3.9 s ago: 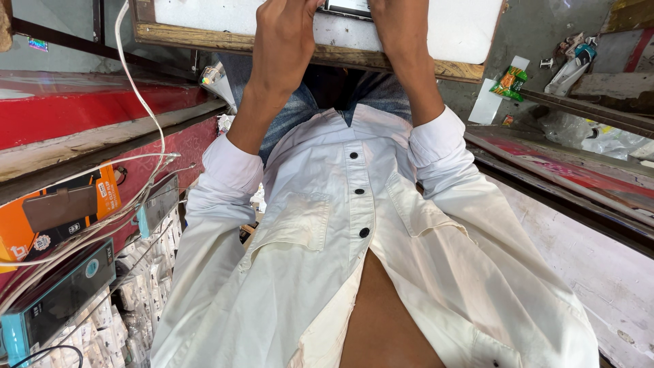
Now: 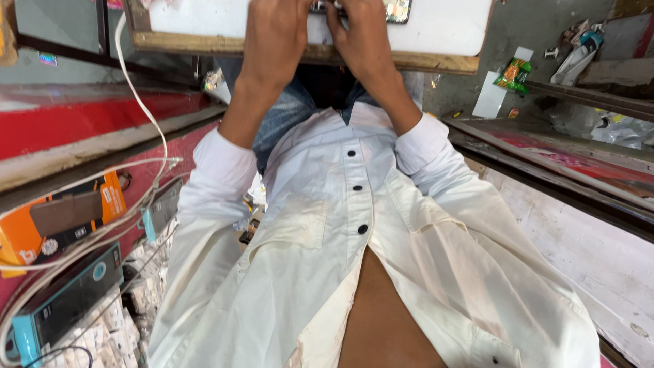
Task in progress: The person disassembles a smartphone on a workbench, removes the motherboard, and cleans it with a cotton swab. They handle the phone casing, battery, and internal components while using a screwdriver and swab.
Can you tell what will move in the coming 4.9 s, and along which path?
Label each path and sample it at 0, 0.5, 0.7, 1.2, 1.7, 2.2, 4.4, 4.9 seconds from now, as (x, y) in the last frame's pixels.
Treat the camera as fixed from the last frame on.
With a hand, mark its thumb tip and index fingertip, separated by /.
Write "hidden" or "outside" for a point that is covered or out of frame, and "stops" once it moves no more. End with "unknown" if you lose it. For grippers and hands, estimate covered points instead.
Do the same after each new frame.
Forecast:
left hand: (309, 2)/outside outside outside outside outside outside unknown

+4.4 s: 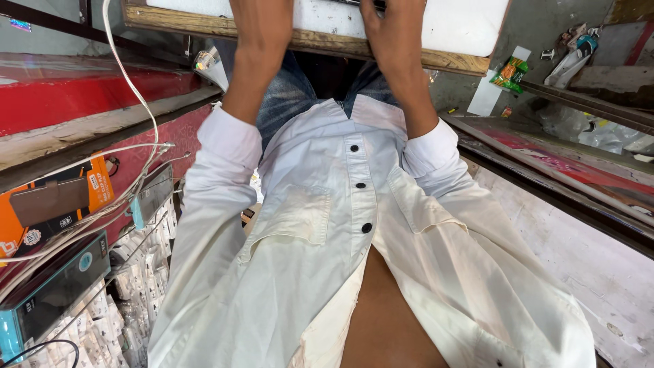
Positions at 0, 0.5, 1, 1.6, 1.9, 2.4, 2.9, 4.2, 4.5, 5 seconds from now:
opened smartphone with battery: hidden outside outside outside outside outside outside (373, 4) stops

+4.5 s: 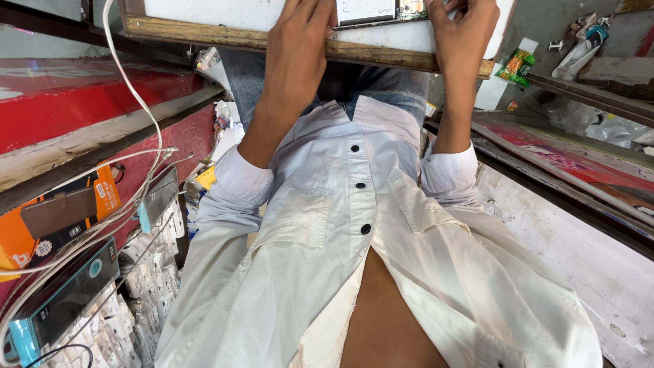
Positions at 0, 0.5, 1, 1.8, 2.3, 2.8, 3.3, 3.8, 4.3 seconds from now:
left hand: (326, 28)/(330, 19) (319, 27)/(328, 14) (313, 31)/(332, 5) (315, 28)/(332, 11) (325, 33)/(325, 18) (328, 37)/(324, 33) (307, 8)/(308, 4) (320, 2)/outside (320, 17)/outside
right hand: outside/(442, 2) outside/(441, 1) outside outside outside outside/(444, 3) outside/(456, 7) outside/(455, 12) outside/(450, 14)

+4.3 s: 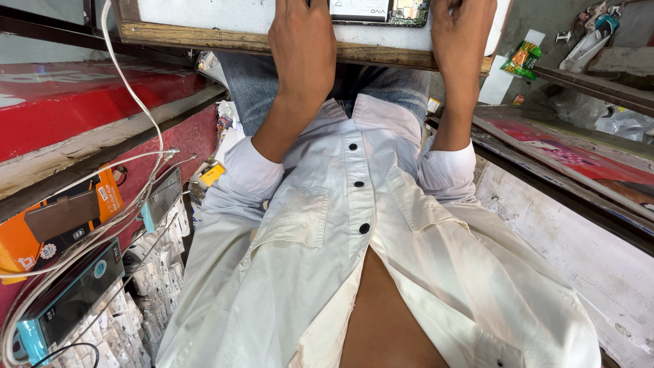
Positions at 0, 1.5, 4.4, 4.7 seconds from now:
right hand: outside/(450, 10) outside/(446, 4) outside/(450, 4) outside

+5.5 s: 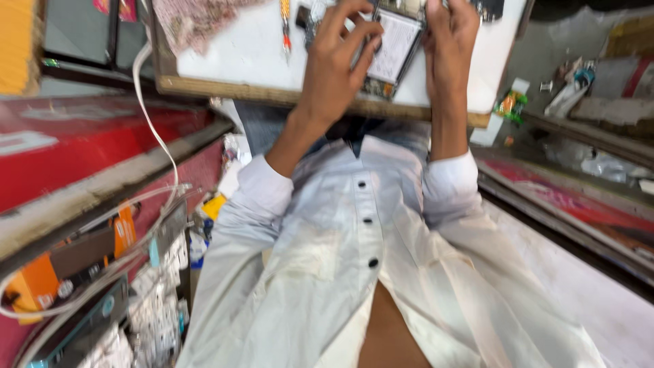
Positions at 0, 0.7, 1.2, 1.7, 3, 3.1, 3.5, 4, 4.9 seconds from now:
opened smartphone with battery: (394, 43) (393, 31) (394, 33) (397, 29) (386, 33) (383, 32) (388, 35) (390, 29) (388, 29)
phone motherboard: (406, 5) outside outside outside outside outside outside outside outside
left hand: (376, 40)/(375, 30) (378, 32)/outside (394, 11)/outside (390, 9)/outside (389, 22)/(391, 2) (390, 20)/(389, 3) (393, 15)/outside (396, 7)/outside (394, 7)/outside
right hand: (434, 7)/(432, 5) outside (422, 2)/outside outside outside (412, 0)/outside (415, 3)/outside outside outside

